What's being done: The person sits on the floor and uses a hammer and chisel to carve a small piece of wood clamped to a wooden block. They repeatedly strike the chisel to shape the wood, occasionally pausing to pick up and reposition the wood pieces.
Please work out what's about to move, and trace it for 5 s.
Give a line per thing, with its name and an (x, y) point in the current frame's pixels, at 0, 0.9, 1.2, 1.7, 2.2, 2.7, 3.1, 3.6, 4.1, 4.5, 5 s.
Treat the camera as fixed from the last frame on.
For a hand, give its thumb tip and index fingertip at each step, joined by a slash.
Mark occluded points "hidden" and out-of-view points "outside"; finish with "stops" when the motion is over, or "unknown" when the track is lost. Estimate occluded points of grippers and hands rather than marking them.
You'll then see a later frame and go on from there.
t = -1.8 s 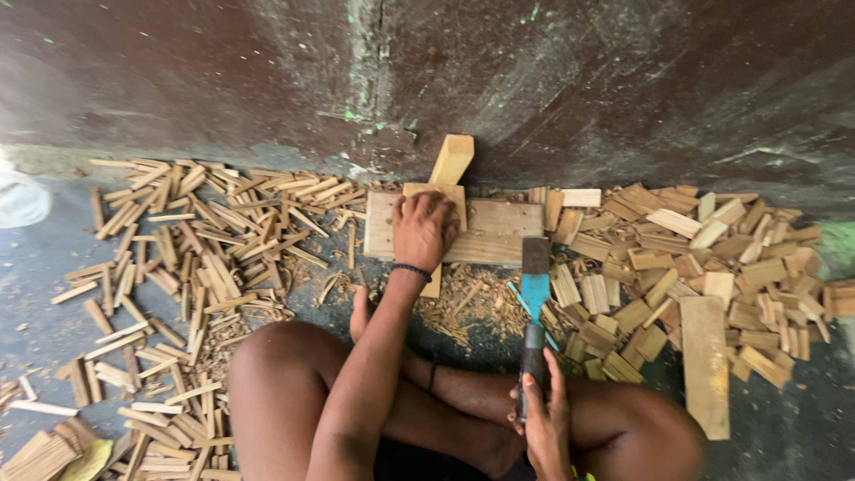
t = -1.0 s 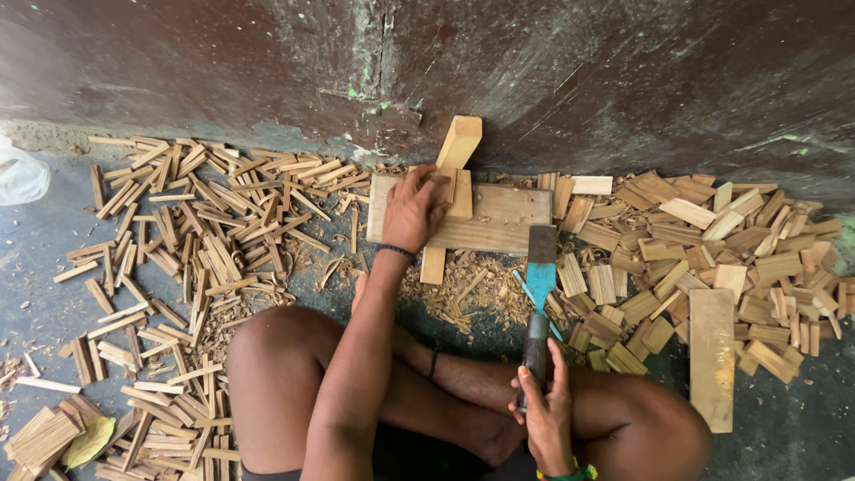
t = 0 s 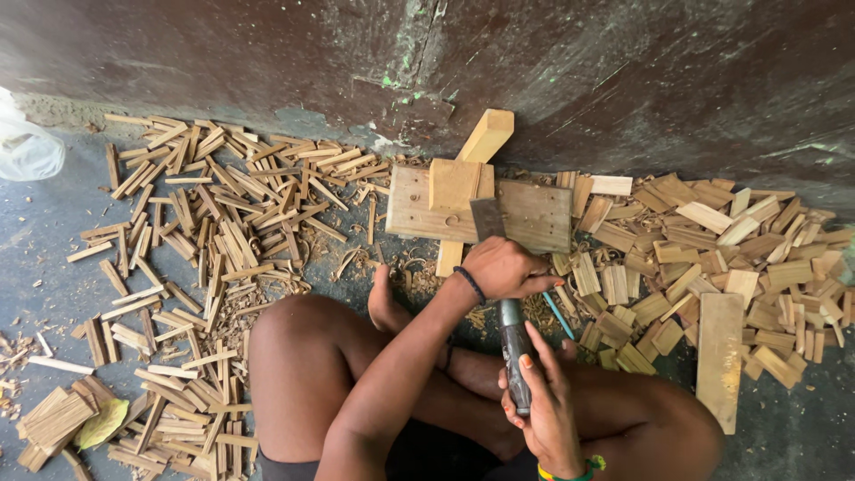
chisel with blue blade and dark handle: (508, 305) (486, 299) (505, 291) (486, 298) (497, 295) (484, 295) (501, 291) (489, 293) (494, 278) (490, 266) (518, 272)
left hand: (559, 285)/(533, 278) (542, 280)/(507, 275) (548, 263)/(531, 263) (540, 278)/(505, 273) (545, 267)/(518, 267) (538, 269)/(502, 268) (546, 261)/(524, 264) (537, 264)/(505, 266) (538, 247)/(516, 248) (535, 240)/(520, 239) (559, 263)/(539, 256)
right hand: (526, 358)/(526, 324) (492, 358)/(499, 325) (522, 346)/(524, 314) (497, 351)/(499, 323) (506, 347)/(512, 317) (482, 349)/(498, 315) (509, 343)/(520, 306) (485, 347)/(504, 310) (490, 326)/(509, 290) (481, 314)/(504, 280) (522, 327)/(532, 295)

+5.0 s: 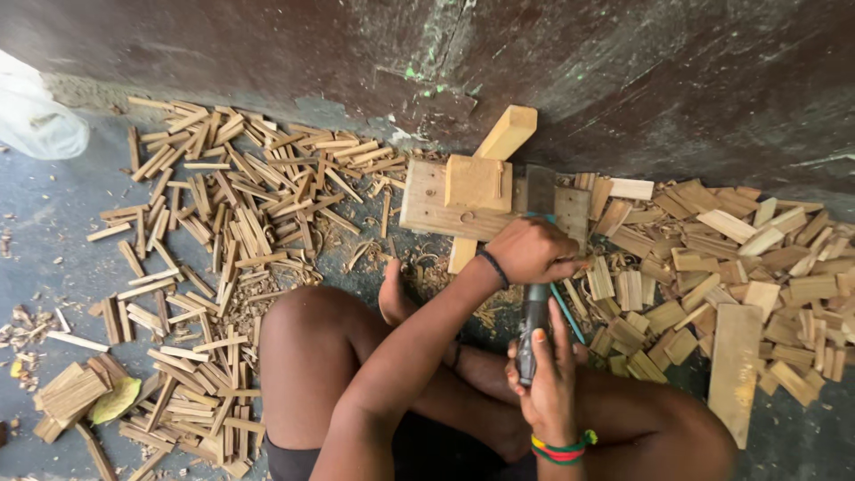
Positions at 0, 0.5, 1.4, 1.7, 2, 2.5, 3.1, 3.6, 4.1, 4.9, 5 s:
chisel with blue blade and dark handle: (537, 277) (514, 288) (496, 263) (557, 275) (573, 292) (565, 291) (531, 300) (522, 299) (513, 291) (599, 277) (608, 295)
left hand: (580, 270)/(559, 262) (560, 266)/(539, 266) (546, 241)/(527, 238) (534, 240)/(523, 231) (493, 207)/(491, 173) (494, 200)/(486, 186) (583, 289)/(562, 272) (564, 276)/(554, 270) (553, 262)/(528, 262) (519, 219)/(510, 211) (499, 199)/(485, 185)
right hand: (539, 333)/(549, 301) (520, 344)/(530, 309) (498, 310)/(509, 278) (552, 330)/(568, 299) (557, 340)/(581, 311) (552, 346)/(574, 315) (537, 362)/(549, 323) (528, 361)/(540, 323) (506, 350)/(528, 310) (585, 333)/(604, 302) (589, 343)/(615, 316)

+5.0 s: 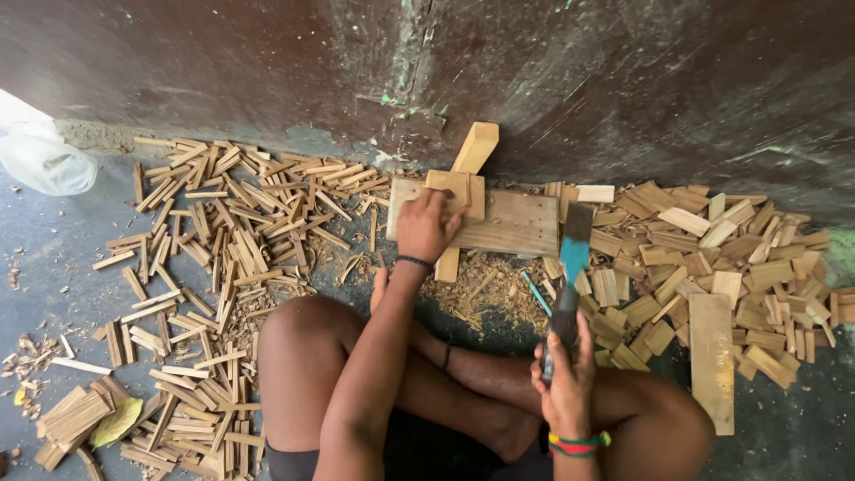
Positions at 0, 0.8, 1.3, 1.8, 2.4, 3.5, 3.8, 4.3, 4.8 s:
chisel with blue blade and dark handle: (568, 291) (519, 296) (528, 296) (513, 266) (504, 259) (526, 256) (523, 247) (536, 249) (537, 262)
thin wooden stick: (469, 190) (462, 199) (378, 289) outside hidden hidden hidden hidden hidden
left hand: (462, 211)/(448, 200) (447, 215)/(445, 207) (355, 320)/(351, 309) outside outside (258, 275)/(234, 261) (180, 193)/(139, 182) (274, 229)/(247, 204) (223, 187)/(212, 178)
right hand: (554, 337)/(578, 310) (504, 344)/(528, 316) (526, 328)/(521, 333) (505, 289)/(499, 298) (499, 281)/(493, 293) (494, 263)/(493, 273) (497, 255)/(482, 272) (513, 272)/(496, 299) (514, 275)/(491, 302)

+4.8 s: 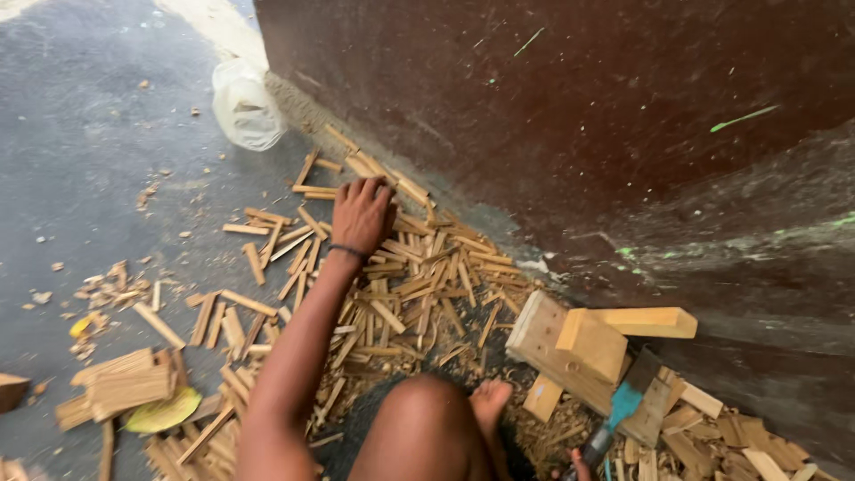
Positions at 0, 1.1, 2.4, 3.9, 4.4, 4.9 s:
chisel with blue blade and dark handle: (605, 433) (595, 433) (591, 423) (599, 424) (596, 422) (586, 418)
left hand: (396, 207)/(391, 192) (396, 206)/(401, 195) (396, 219)/(396, 203) (555, 322)/(543, 305) (602, 342)/(581, 331) (620, 361)/(589, 337)
right hand: (571, 427)/(538, 440) (559, 440)/(551, 447) (554, 442)/(547, 444) (563, 448)/(554, 452) (565, 448)/(558, 450) (559, 453)/(553, 447)

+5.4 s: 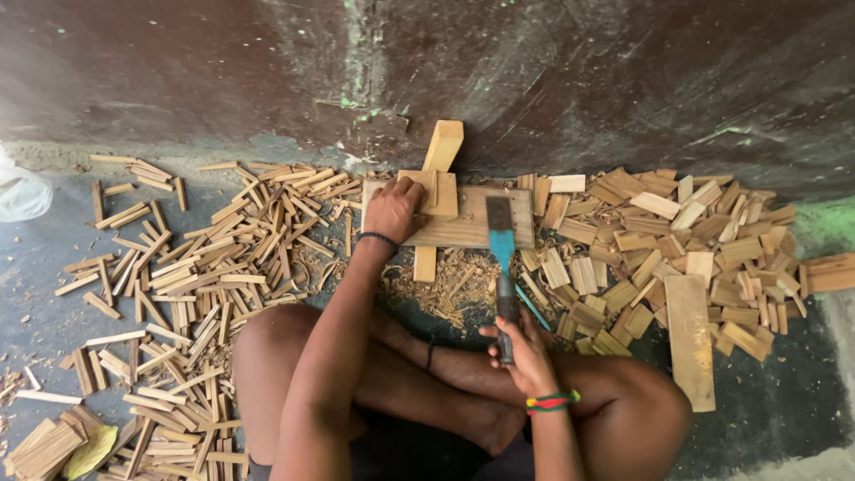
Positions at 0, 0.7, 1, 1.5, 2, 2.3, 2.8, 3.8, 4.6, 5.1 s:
chisel with blue blade and dark handle: (505, 281) (507, 287) (513, 288) (490, 299) (470, 306) (472, 306) (466, 303) (457, 254) (486, 314) (470, 298)
left hand: (426, 220)/(418, 197) (430, 209)/(419, 198) (432, 209)/(418, 200) (495, 249)/(476, 214) (511, 285)/(495, 281) (510, 283)/(489, 282) (501, 278)/(481, 279) (498, 230)/(485, 224) (529, 296)/(509, 293) (510, 275)/(489, 273)
right hand: (500, 320)/(503, 308) (498, 326)/(520, 300) (506, 327)/(527, 300) (503, 342)/(507, 313) (490, 346)/(490, 318) (490, 345)/(490, 318) (479, 347)/(483, 318) (463, 291)/(472, 264) (494, 354)/(504, 324) (481, 338)/(487, 308)

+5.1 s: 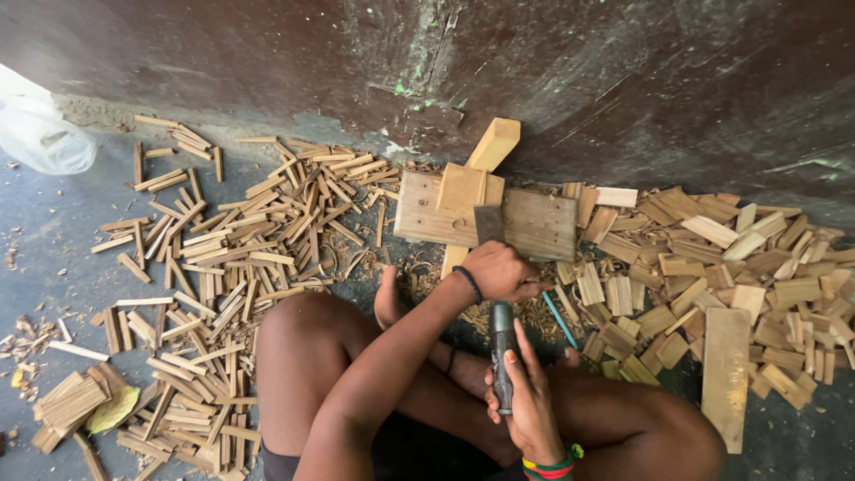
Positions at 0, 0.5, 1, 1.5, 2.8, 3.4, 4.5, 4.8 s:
chisel with blue blade and dark handle: (500, 309) (492, 302) (489, 273) (523, 285) (524, 307) (499, 308) (477, 259) (491, 296)
left hand: (547, 290)/(523, 284) (536, 277)/(516, 277) (533, 248)/(515, 248) (526, 275)/(520, 262) (466, 201)/(462, 197) (534, 272)/(526, 240) (529, 230)/(511, 225) (535, 268)/(517, 258)
right hand: (509, 354)/(516, 320) (499, 344)/(508, 312) (490, 309)/(504, 282) (525, 331)/(536, 300) (521, 352)/(536, 321) (505, 354)/(517, 321) (476, 295)/(494, 264) (489, 327)/(503, 297)

